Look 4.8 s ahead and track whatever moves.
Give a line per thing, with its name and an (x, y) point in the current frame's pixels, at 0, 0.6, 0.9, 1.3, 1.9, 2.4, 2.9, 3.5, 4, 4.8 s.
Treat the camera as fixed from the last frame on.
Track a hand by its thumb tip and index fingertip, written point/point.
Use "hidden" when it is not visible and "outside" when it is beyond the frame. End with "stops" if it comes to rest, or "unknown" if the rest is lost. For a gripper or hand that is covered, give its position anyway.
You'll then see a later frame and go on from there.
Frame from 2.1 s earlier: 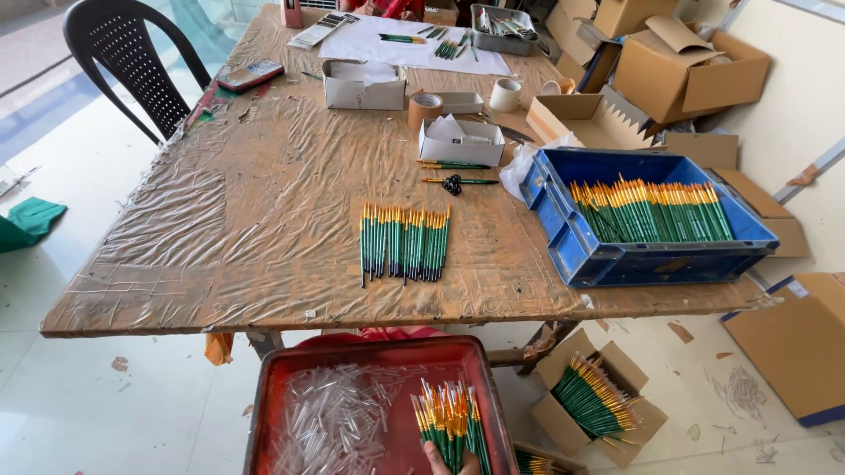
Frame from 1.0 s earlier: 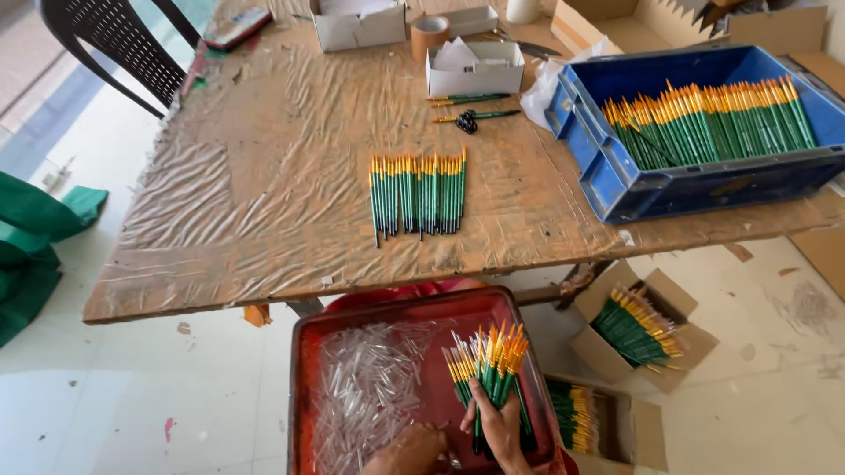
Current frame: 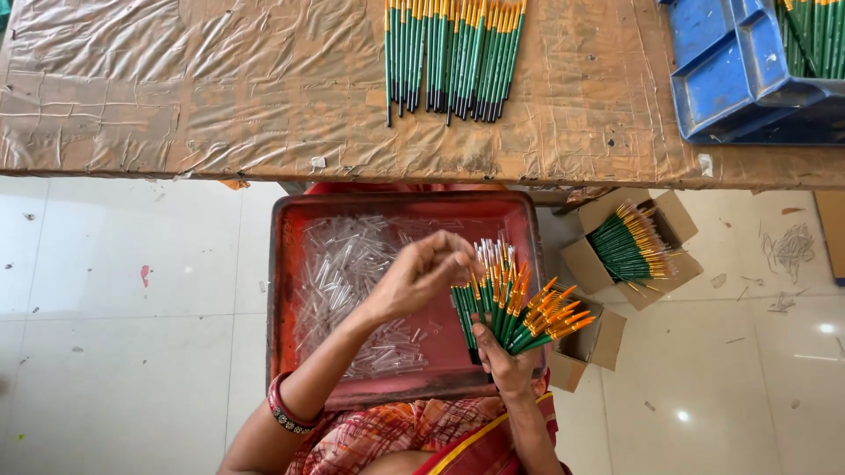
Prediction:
bunch of green paintbrushes: (523, 323) (522, 312) (523, 328) (481, 308) (459, 309) (512, 303) (524, 326) (487, 312) (523, 321) (513, 308)
left hand: (456, 247)/(470, 249) (462, 282)/(462, 277) (451, 247)/(465, 243) (465, 264)/(462, 262) (386, 277)/(395, 276) (403, 293)/(420, 274) (453, 261)/(461, 253) (456, 269)/(455, 265) (456, 263)/(466, 259) (449, 280)/(437, 283)
right hand: (480, 326)/(482, 317) (498, 311)/(494, 303) (481, 330)/(482, 323) (485, 313)/(488, 305) (446, 332)/(439, 333) (484, 306)/(472, 303) (483, 328)/(479, 320) (477, 321)/(485, 337) (482, 328)/(479, 322) (490, 312)/(492, 320)

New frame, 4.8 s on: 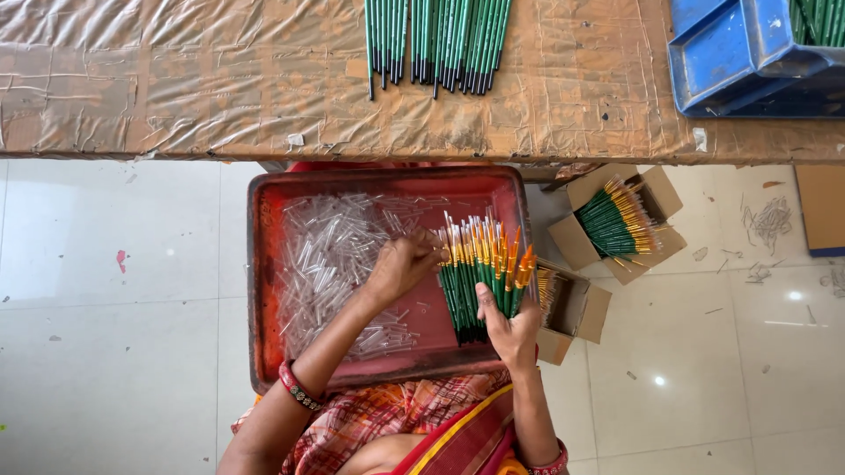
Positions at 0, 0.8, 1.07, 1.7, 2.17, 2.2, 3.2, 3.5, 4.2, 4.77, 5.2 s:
bunch of green paintbrushes: (504, 282) (472, 288) (488, 268) (493, 278) (484, 258) (484, 260) (463, 260) (434, 275) (508, 254) (492, 261) (506, 272)
left hand: (438, 255)/(427, 258) (428, 254)/(421, 252) (378, 276)/(376, 277) (375, 272)/(379, 271) (396, 268)/(394, 266) (402, 271)/(399, 268) (398, 271)/(398, 263) (394, 316)/(391, 298) (406, 290)/(392, 288) (435, 335)/(437, 328) (431, 262)/(437, 257)
right hand: (481, 287)/(483, 295) (465, 292)/(468, 296) (477, 272)/(486, 268) (471, 281)/(465, 271) (463, 270)/(449, 266) (461, 269)/(446, 267) (433, 274)/(438, 263) (428, 292)/(424, 292) (481, 266)/(468, 255) (470, 268)/(457, 264) (474, 287)/(464, 285)

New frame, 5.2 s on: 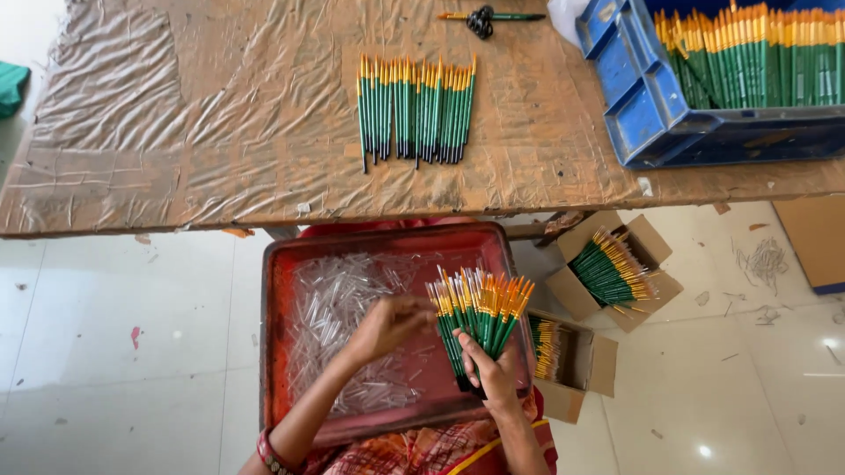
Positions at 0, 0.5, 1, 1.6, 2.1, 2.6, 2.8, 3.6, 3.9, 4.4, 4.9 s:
bunch of green paintbrushes: (494, 322) (501, 347) (493, 331) (485, 339) (496, 330) (492, 339) (500, 355) (486, 332) (483, 342) (491, 352) (486, 332)
single green paintbrush: hidden hidden hidden hidden hidden hidden hidden (421, 336) (409, 346) (388, 330) (388, 330)
left hand: (426, 316)/(431, 312) (436, 286)/(446, 286) (438, 318)/(435, 315) (440, 301)/(443, 303) (408, 350)/(401, 351) (432, 323)/(436, 314) (417, 287)/(431, 285) (373, 347)/(373, 348) (401, 354)/(398, 350) (421, 303)/(435, 302) (427, 320)/(419, 314)
right hand: (466, 337)/(457, 336) (463, 354)/(463, 351) (470, 341)/(466, 331) (459, 352)/(454, 351) (476, 341)/(471, 332) (463, 353)/(456, 349) (456, 365)/(456, 359) (468, 342)/(474, 334) (458, 355)/(448, 352) (458, 364)/(456, 357) (463, 344)/(459, 336)

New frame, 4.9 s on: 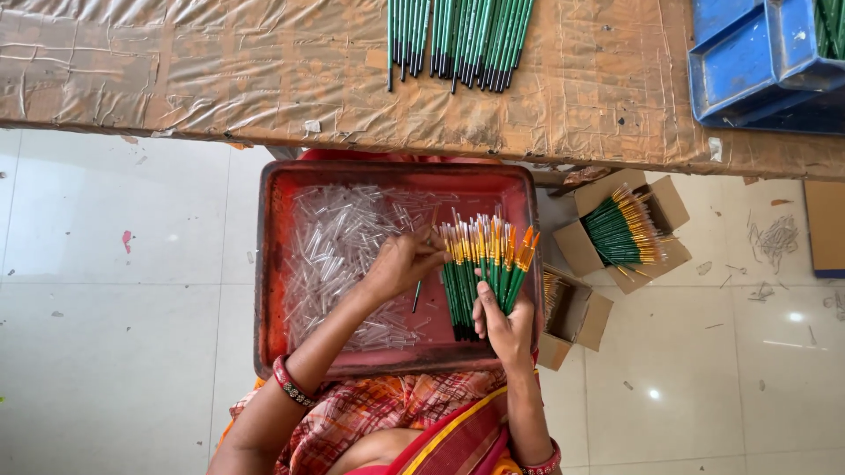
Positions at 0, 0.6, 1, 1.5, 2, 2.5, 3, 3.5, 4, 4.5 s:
bunch of green paintbrushes: (507, 274) (503, 294) (493, 274) (494, 269) (505, 278) (514, 299) (499, 284) (506, 296) (487, 282) (492, 278)
left hand: (443, 255)/(435, 248) (450, 242)/(452, 247) (408, 234)/(401, 233) (385, 252)/(383, 252) (400, 274)/(406, 265) (440, 216)/(455, 215) (449, 257)/(439, 242) (445, 230)/(462, 228) (428, 239)/(425, 236) (414, 277)/(399, 267)
right hand: (482, 285)/(476, 275) (466, 301)/(464, 292) (477, 280)/(488, 272) (478, 278)/(469, 274) (483, 288)/(468, 281) (473, 309)/(470, 300) (479, 288)/(480, 275) (469, 304)/(462, 299) (476, 289)/(473, 289) (479, 291)/(469, 280)

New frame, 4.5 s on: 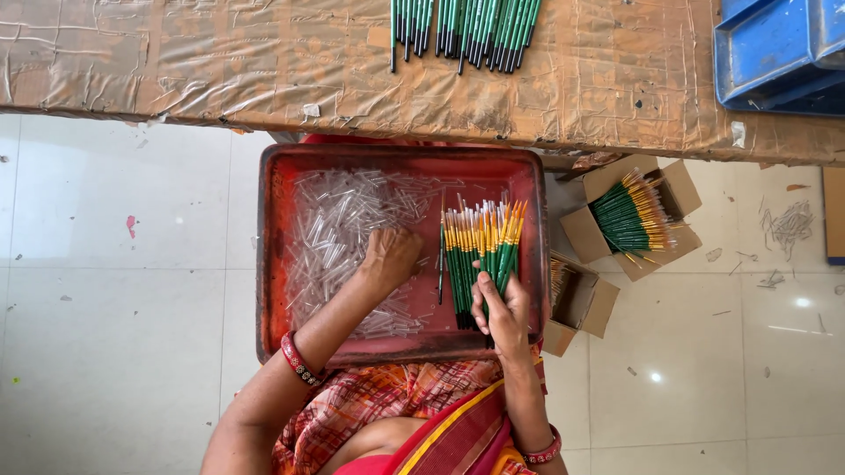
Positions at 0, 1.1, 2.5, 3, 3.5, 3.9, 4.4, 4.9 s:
bunch of green paintbrushes: (499, 261) (508, 274) (525, 253) (498, 257) (499, 270) (499, 276) (509, 260) (502, 277)
left hand: (419, 259)/(404, 250) (465, 230)/(468, 233) (386, 238)/(377, 233) (386, 248)/(388, 251) (444, 215)/(451, 218) (455, 216)/(468, 218) (456, 240)/(455, 230) (466, 231)/(474, 234)
right hand: (485, 275)/(475, 264) (475, 288)/(468, 280) (512, 260)/(516, 244) (490, 272)/(477, 261) (475, 289)/(467, 285) (476, 292)/(469, 287) (497, 270)/(484, 257) (478, 287)/(467, 282)

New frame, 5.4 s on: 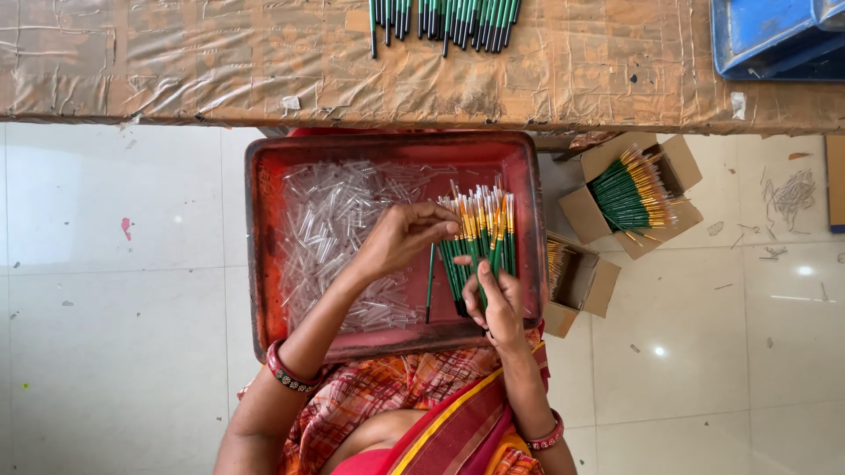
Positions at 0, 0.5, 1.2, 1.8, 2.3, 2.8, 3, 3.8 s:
bunch of green paintbrushes: (486, 261) (484, 269) (468, 257) (458, 259) (471, 255) (487, 261) (489, 260) (494, 251)
left hand: (448, 231)/(452, 223) (443, 209)/(455, 212) (392, 220)/(395, 221) (418, 253)/(401, 252) (438, 226)/(444, 214) (459, 230)/(466, 230) (448, 203)/(463, 201) (453, 236)/(442, 218)
right hand: (484, 268)/(460, 270) (470, 283)/(453, 277) (452, 270)/(450, 255) (451, 280)/(451, 261) (470, 274)/(453, 262) (474, 275)/(460, 269) (479, 277)/(465, 268) (488, 255)/(492, 245)

